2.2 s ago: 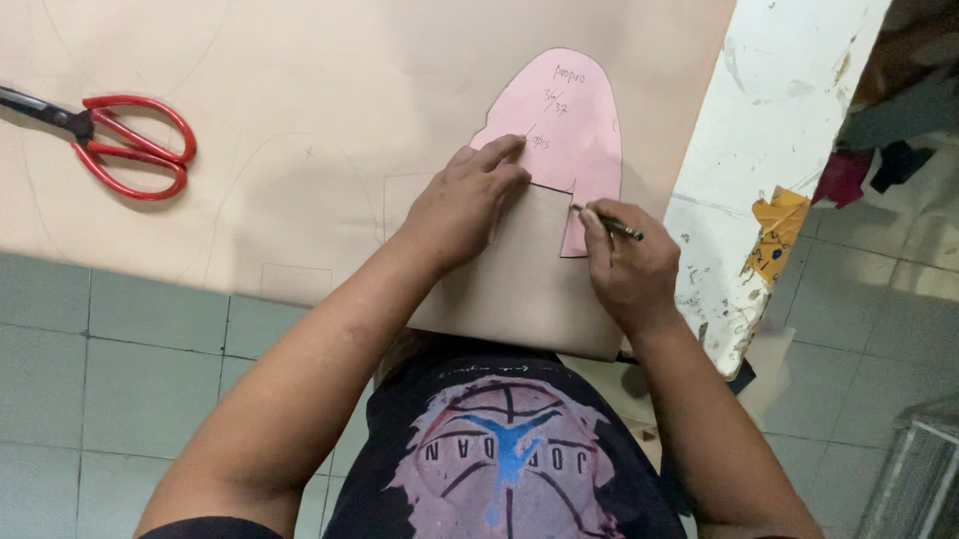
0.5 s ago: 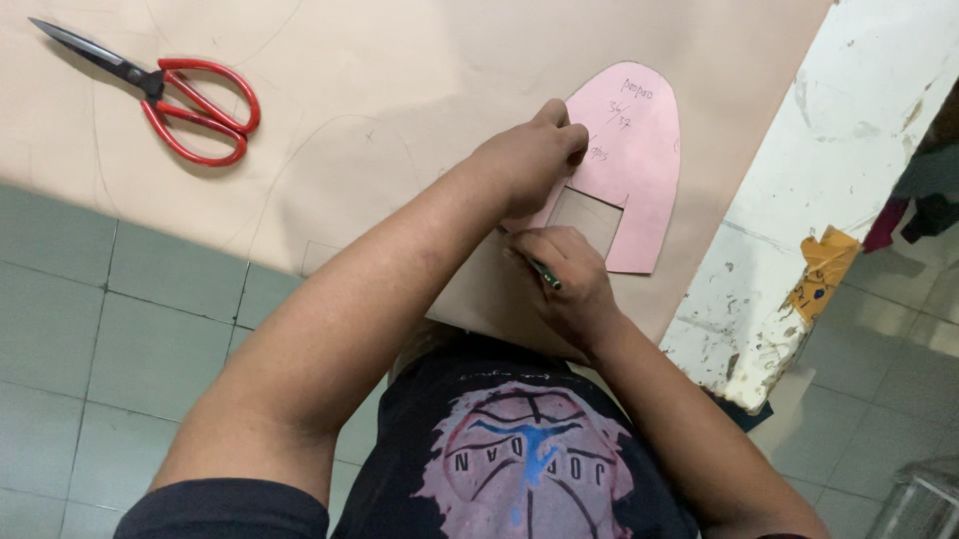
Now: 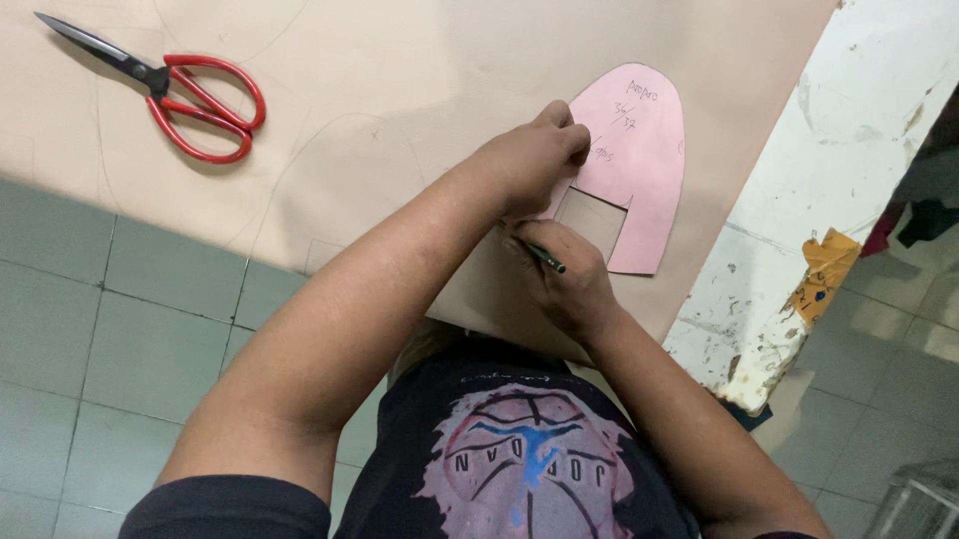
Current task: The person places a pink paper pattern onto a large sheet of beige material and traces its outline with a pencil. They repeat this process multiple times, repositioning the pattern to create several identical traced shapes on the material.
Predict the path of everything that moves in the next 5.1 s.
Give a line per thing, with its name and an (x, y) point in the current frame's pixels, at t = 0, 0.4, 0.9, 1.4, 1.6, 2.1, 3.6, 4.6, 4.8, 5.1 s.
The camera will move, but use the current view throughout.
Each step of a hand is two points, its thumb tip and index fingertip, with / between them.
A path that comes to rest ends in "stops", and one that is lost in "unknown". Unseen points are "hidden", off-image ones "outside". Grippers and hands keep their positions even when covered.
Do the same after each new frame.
pink paper pattern: (619, 154) (612, 152) (628, 171) (776, 243) (847, 296) (739, 280) (517, 109) (507, 108) stops
dark green pencil: (539, 255) (682, 211) (729, 211) (797, 361) (783, 413) (813, 383) (647, 86) (639, 83) stops
left hand: (563, 170)/(574, 160) (544, 215)/(558, 191) (501, 264)/(515, 219) (320, 180)/(317, 130) (323, 189)/(320, 138) (327, 198)/(326, 149) (444, 168)/(440, 54) (434, 159)/(432, 58) (433, 162)/(436, 71) (431, 163)/(434, 76)
right hand: (510, 245)/(512, 229) (671, 218)/(664, 191) (687, 225)/(693, 221) (776, 328)/(786, 332) (803, 383)/(795, 370) (772, 345)/(801, 362) (618, 103)/(646, 73) (601, 110)/(641, 57) stops

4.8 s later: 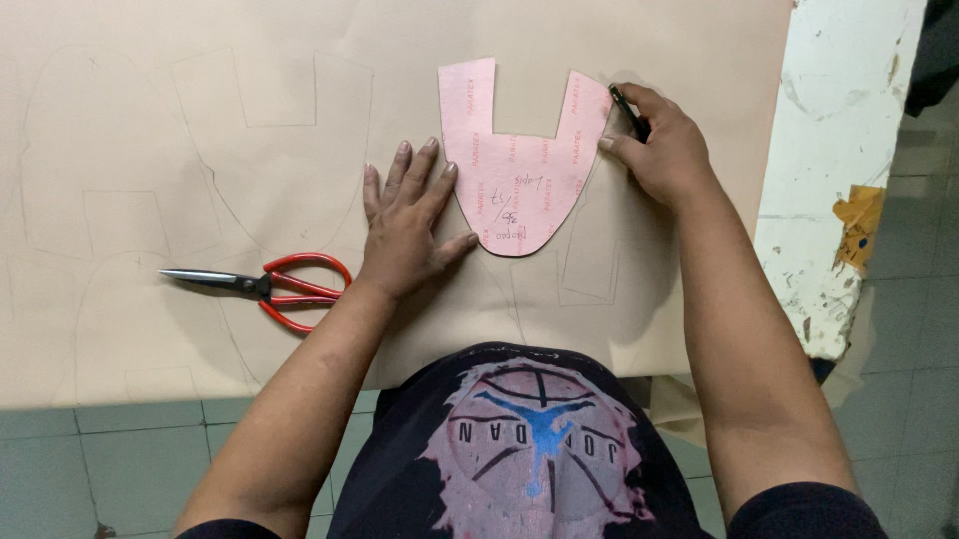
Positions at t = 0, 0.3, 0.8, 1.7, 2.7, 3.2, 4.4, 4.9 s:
pink paper pattern: (520, 175) (519, 177) (520, 177) (520, 179) (521, 179) (520, 180) (509, 141) (512, 139)
dark green pencil: (628, 112) (625, 114) (628, 117) (627, 121) (627, 124) (626, 124) (502, 175) (484, 180)
left hand: (475, 242)/(452, 168) (474, 243)/(451, 172) (474, 244)/(452, 174) (474, 246)/(451, 170) (484, 262)/(445, 166) (486, 260)/(448, 166) (560, 245)/(564, 207) (564, 249)/(572, 219)
right hand: (602, 145)/(621, 89) (602, 148)/(618, 91) (602, 149)/(621, 91) (599, 164)/(622, 96) (593, 173)/(621, 100) (617, 151)/(620, 99) (490, 187)/(493, 184) (472, 191)/(482, 192)

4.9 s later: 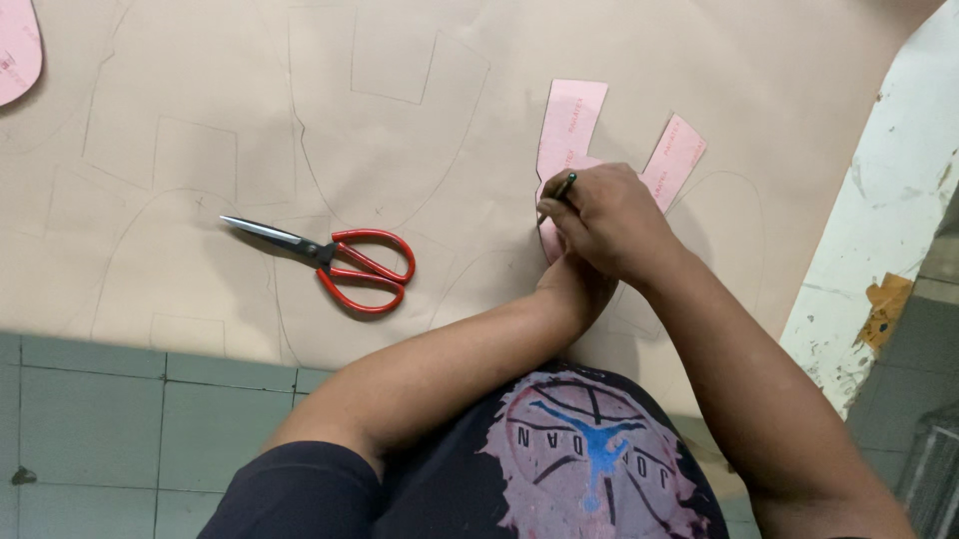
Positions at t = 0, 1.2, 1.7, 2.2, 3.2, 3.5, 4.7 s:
pink paper pattern: (569, 159) (623, 203) (608, 208) (613, 210) (602, 212) (607, 207) (516, 282)
dark green pencil: (557, 195) (643, 68) (632, 149) (704, 126) (674, 267) (604, 307) (659, 233)
left hand: (597, 276)/(609, 248) (584, 220)/(588, 187) (578, 237)/(584, 212) (576, 228)/(615, 188) (560, 231)/(620, 178) (556, 246)/(598, 176) (477, 229)/(490, 203)
right hand: (544, 202)/(550, 206) (625, 68)/(630, 70) (621, 148)/(623, 145) (689, 122)/(692, 124) (663, 263)/(667, 259) (588, 302)/(597, 292) (627, 246)/(630, 251)

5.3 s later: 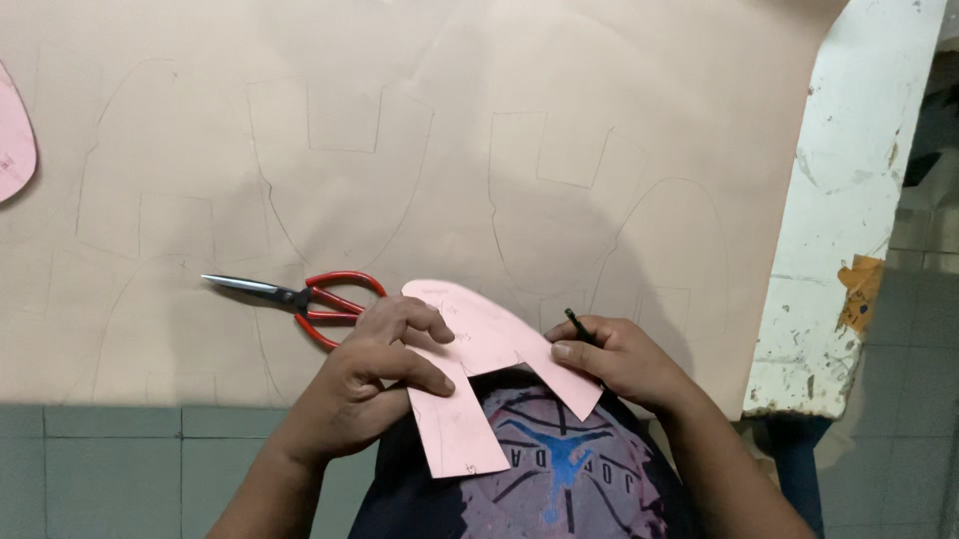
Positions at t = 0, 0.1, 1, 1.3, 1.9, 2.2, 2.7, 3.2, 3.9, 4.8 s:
pink paper pattern: (479, 337) (476, 334) (504, 247) (546, 269) (709, 111) (705, 91) (701, 100) (689, 95) (693, 84) (696, 106)
dark green pencil: (581, 329) (583, 332) (601, 294) (632, 323) (799, 178) (794, 149) (778, 166) (764, 178) (760, 177) (780, 181)
left hand: (428, 398)/(444, 396) (423, 394)/(445, 386) (430, 320)/(424, 272) (467, 339)/(468, 309) (464, 326)/(456, 318) (535, 273)/(532, 261) (622, 176)/(617, 135) (592, 157)/(610, 132) (585, 165)/(613, 123) (607, 170)/(612, 125)
right hand: (553, 346)/(544, 345) (562, 352)/(549, 347) (571, 305)/(578, 278) (609, 336)/(605, 312) (759, 183)/(761, 175) (757, 155)/(760, 147) (746, 172)/(754, 164) (731, 193)/(749, 155) (734, 188)/(752, 148) (737, 199)/(728, 200)

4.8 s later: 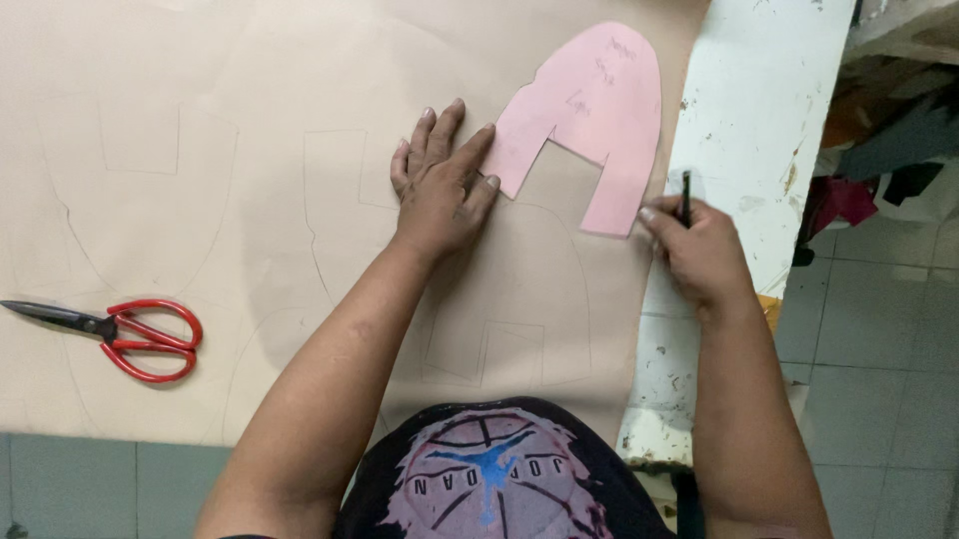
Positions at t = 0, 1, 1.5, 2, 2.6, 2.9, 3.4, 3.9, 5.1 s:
pink paper pattern: (587, 117) (614, 250) (607, 286) (588, 142) (585, 133) stops
dark green pencil: (686, 201) (681, 216) (711, 266) (691, 171) (674, 172) (663, 180) (666, 181) (663, 186) (655, 186)
left hand: (491, 186)/(496, 137) (472, 190)/(475, 158) (516, 319)/(509, 229) (522, 182)/(500, 104) (525, 159)/(512, 16) (519, 135)/(513, 14) (510, 119)/(517, 23) (508, 112)/(520, 22) (508, 136)/(518, 57)
right hand: (639, 220)/(636, 219) (629, 260)/(683, 225) (664, 281)/(681, 282) (634, 181)/(648, 180) (629, 177)/(640, 190) (625, 183)/(652, 163) (627, 187)/(650, 153) (627, 190)/(650, 156) (619, 191)/(649, 140)

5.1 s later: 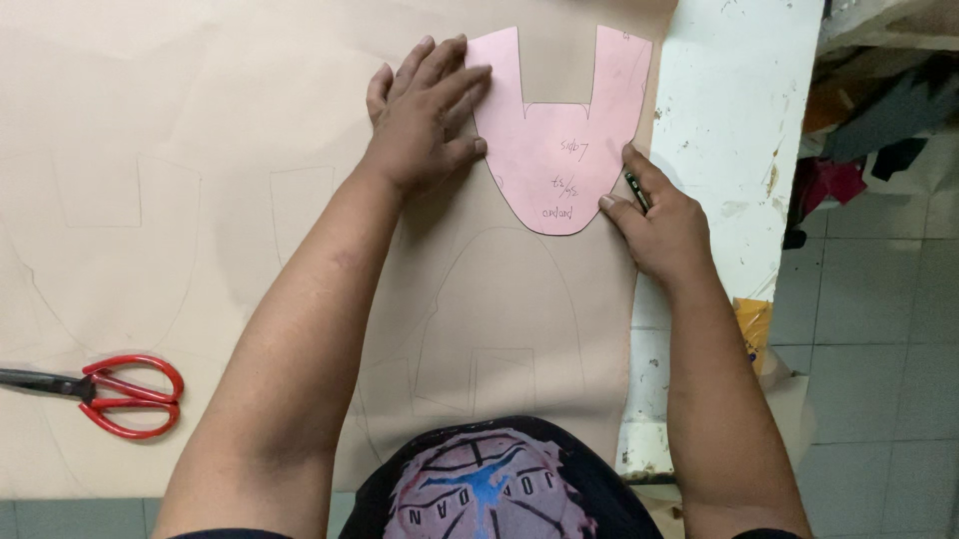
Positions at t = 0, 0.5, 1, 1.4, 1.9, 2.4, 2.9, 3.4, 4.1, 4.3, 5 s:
pink paper pattern: (554, 145) (557, 152) (562, 156) (565, 155) (558, 152) (557, 151) (556, 153) (561, 150) (568, 133) (575, 151) (575, 151)
dark green pencil: (637, 192) outside outside (687, 49) (669, 90) (673, 85) (677, 85) (648, 94) (655, 65) (701, 59) (610, 290)
large beige material sheet: (300, 243) (306, 241) (311, 230) (314, 237) (314, 237) (314, 237) (314, 237) (314, 237) (297, 265) (307, 294) (344, 319)
left hand: (484, 153)/(487, 72) (513, 180)/(497, 102) (516, 184)/(501, 109) (517, 184)/(500, 113) (488, 147)/(464, 52) (487, 150)/(475, 62) (487, 145)/(467, 84) (479, 121)/(474, 80) (383, 421)/(367, 380) (376, 418)/(358, 379) (396, 421)/(360, 369)
right hand: (601, 199)/(628, 145) outside outside (639, 76)/(663, 54) (635, 129)/(659, 66) (639, 130)/(651, 63) (630, 115)/(666, 54) (633, 81)/(652, 57) (633, 49)/(655, 33) (660, 60)/(650, 50) (590, 279)/(575, 269)

